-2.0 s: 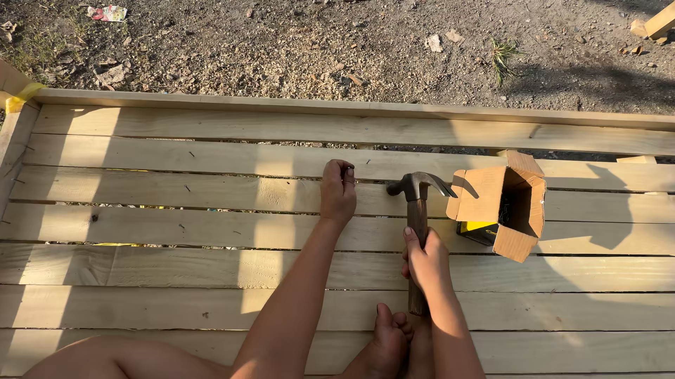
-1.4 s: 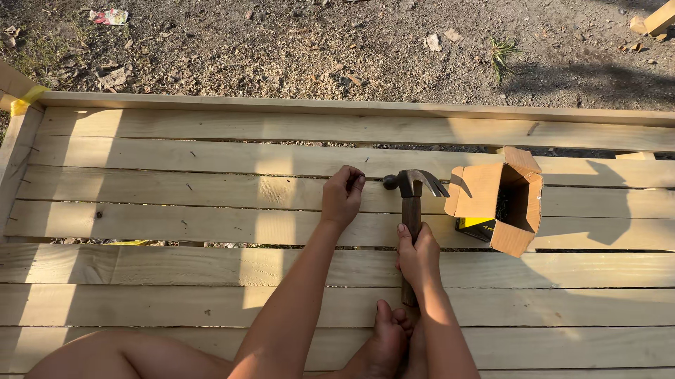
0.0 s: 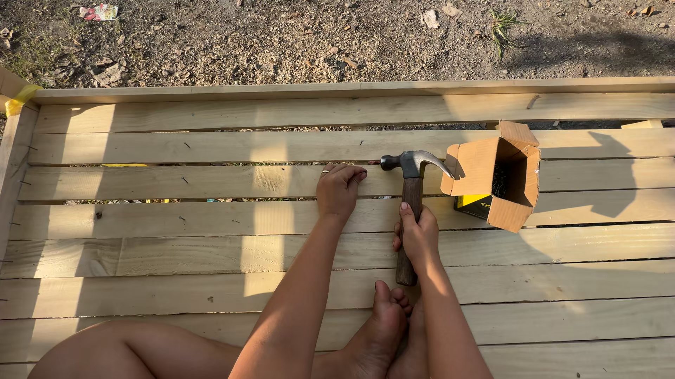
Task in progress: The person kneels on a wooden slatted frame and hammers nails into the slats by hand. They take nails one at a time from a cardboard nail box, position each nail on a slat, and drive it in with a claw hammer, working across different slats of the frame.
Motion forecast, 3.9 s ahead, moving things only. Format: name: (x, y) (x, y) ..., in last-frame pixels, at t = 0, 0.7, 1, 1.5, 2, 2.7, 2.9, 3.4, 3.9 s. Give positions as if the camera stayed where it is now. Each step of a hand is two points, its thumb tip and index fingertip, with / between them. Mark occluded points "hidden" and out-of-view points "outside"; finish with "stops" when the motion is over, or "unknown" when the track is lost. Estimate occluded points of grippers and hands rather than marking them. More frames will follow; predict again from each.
claw hammer with wooden handle: (412, 194) (400, 193) (402, 196) (403, 191) (436, 173) (554, 179) (537, 174) (561, 162) (433, 147)
small steel nail: hidden hidden hidden hidden hidden hidden hidden (498, 182) (383, 171)
left hand: (364, 171)/(361, 172) (363, 179)/(361, 177) (364, 178)/(360, 176) (351, 192)/(352, 182) (363, 184)/(360, 185) (475, 180)/(475, 173) (472, 182)/(470, 176) (494, 185)/(488, 178) (385, 175)/(386, 164)
right hand: (404, 202)/(403, 216) (388, 208)/(404, 217) (390, 209)/(406, 222) (393, 209)/(407, 222) (421, 188)/(435, 202) (536, 185)/(529, 207) (522, 178)/(512, 201) (519, 176)/(538, 183) (401, 172)/(411, 170)

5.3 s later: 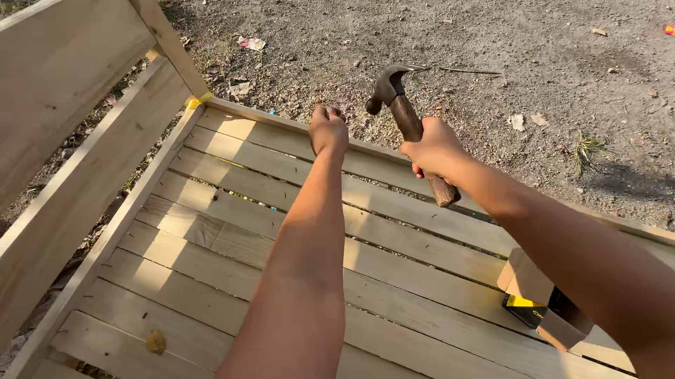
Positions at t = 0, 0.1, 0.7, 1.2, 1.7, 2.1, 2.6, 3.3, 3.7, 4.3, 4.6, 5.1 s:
claw hammer with wooden handle: (409, 124) (401, 126) (332, 190) (334, 171) (324, 257) (330, 258) (332, 256) (305, 238) stops
small steel nail: hidden hidden hidden hidden (232, 263) (268, 243) (262, 254) (255, 267) (261, 249) (264, 249) (265, 248) (270, 248)
left hand: (331, 105)/(332, 113) (338, 127)/(342, 132) (294, 249)/(293, 248) (252, 272)/(254, 276) (236, 257)/(240, 263) (273, 240)/(275, 240) (262, 259)/(254, 246) (256, 269)/(253, 265) (264, 247)/(262, 249) (264, 247)/(263, 249) (264, 247)/(264, 248) (273, 245)/(268, 248)
right hand: (403, 150)/(410, 143) (399, 152)/(407, 147) (330, 208)/(335, 203) (359, 185)/(357, 174) (320, 269)/(335, 268) (326, 270)/(335, 273) (321, 270)/(333, 274) (299, 255)/(307, 256) (304, 251)/(312, 253) stops

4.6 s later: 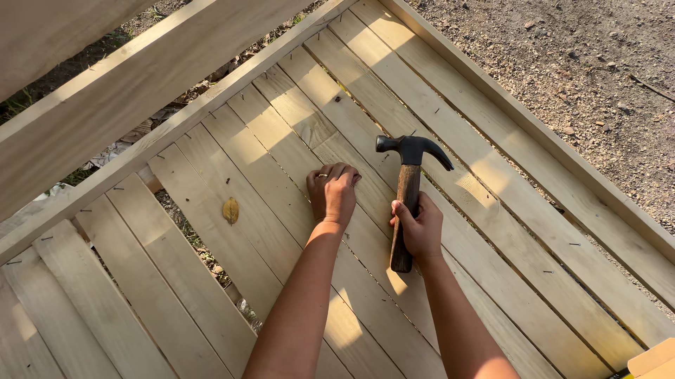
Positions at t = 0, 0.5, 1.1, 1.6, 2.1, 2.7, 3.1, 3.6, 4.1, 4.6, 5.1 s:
claw hammer with wooden handle: (408, 187) (407, 188) (398, 200) (403, 202) (399, 189) outside outside (455, 191) (288, 232) (391, 218) (324, 239)
cardboard nail box: (654, 364) (654, 364) (654, 364) (654, 364) (654, 364) (654, 364) outside (392, 227) (293, 330) (288, 343) (288, 343)
left hand: (353, 175)/(353, 177) (363, 178)/(357, 179) (363, 177)/(356, 179) (363, 185)/(355, 177) (346, 193)/(348, 158) (578, 233)/(587, 221) (622, 355)/(627, 347) (369, 229)/(367, 237) (285, 295)/(276, 286) (306, 268)/(309, 267) (322, 273)/(323, 268)
right hand: (394, 200)/(400, 206) (392, 199)/(399, 203) (386, 211)/(398, 209) (388, 215)/(400, 208) (387, 200)/(399, 206) (641, 239)/(648, 246) outside (435, 211)/(448, 209) (279, 257)/(290, 251) (377, 243)/(388, 235) (313, 266)/(324, 257)

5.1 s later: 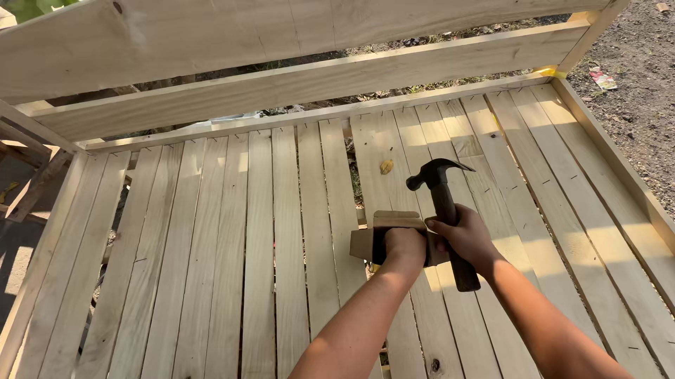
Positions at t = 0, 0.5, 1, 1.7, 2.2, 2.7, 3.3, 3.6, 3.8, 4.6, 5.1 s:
claw hammer with wooden handle: (445, 208) (435, 202) (449, 228) (497, 234) (495, 234) (495, 235) (494, 234) (494, 223) (484, 223) (486, 213) (493, 214)
cardboard nail box: (393, 241) (393, 241) (393, 241) (411, 287) (430, 292) stops
small steel nail: hidden hidden (410, 196) (431, 244) (440, 195) (449, 194) (451, 198) (452, 199) (453, 201) (458, 194) (458, 194)
left hand: (409, 254)/(410, 252) (410, 243)/(409, 243) (408, 201)/(395, 204) (429, 246)/(429, 251) (433, 200)/(432, 203) (449, 198)/(450, 197) (453, 199)/(451, 197) (454, 202)/(452, 199) (452, 203)/(452, 200) (425, 216)/(426, 218) (409, 294)/(405, 288)
right hand: (428, 221)/(436, 223) (422, 218)/(422, 210) (437, 233)/(442, 240) (483, 238)/(486, 241) (482, 240)/(484, 243) (483, 242)/(485, 244) (480, 240)/(484, 242) (482, 230)/(493, 230) (477, 230)/(488, 230) (475, 219)/(486, 227) (479, 218)/(486, 227)

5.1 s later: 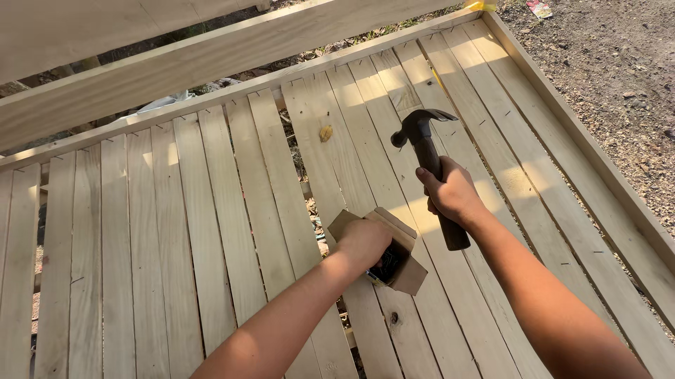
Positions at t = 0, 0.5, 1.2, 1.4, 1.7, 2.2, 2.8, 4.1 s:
claw hammer with wooden handle: (430, 164) (445, 166) (423, 178) (423, 177) (432, 176) (431, 185) (449, 185) (421, 171)
small steel nail: hidden hidden (338, 161) (349, 158) (358, 150) (360, 165) (370, 166) (373, 170)
left hand: (368, 255)/(364, 251) (366, 253)/(369, 256) (340, 165)/(343, 157) (353, 159)/(352, 158) (360, 148)/(360, 147) (358, 168)/(362, 161) (370, 165)/(371, 162) (376, 168)/(374, 167)
right hand: (418, 171)/(427, 178) (432, 171)/(440, 180) (413, 185)/(422, 193) (413, 184)/(421, 191) (422, 182)/(425, 186) (422, 192)/(423, 193) (440, 189)/(439, 189) (412, 184)/(420, 177)

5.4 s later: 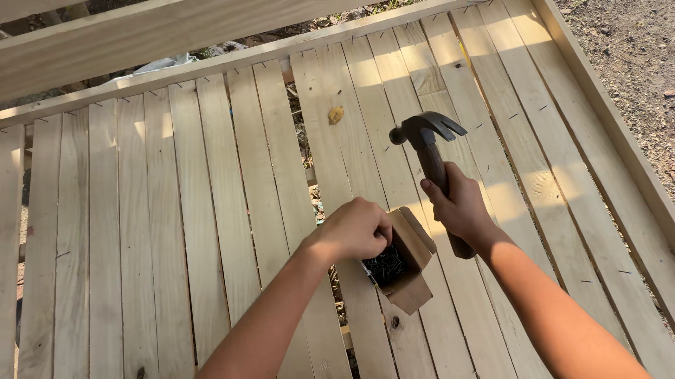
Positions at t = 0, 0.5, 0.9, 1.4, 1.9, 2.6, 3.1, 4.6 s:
claw hammer with wooden handle: (433, 171) (442, 174) (440, 176) (429, 175) (422, 179) (425, 174) (429, 173) (406, 162)
small steel nail: hidden hidden hidden hidden (340, 153) (354, 157) (355, 157) (361, 158)
left hand: (367, 240)/(379, 244) (378, 252)/(383, 249) (382, 251)/(386, 246) (385, 244)/(390, 238) (338, 154)/(339, 148) (349, 158)/(347, 143) (350, 157)/(351, 143) (348, 162)/(340, 143)
right hand: (422, 181)/(432, 184) (431, 187)/(444, 193) (426, 187)/(438, 194) (419, 184)/(427, 192) (412, 189)/(421, 195) (415, 182)/(422, 190) (418, 181)/(424, 188) (397, 177)/(410, 170)

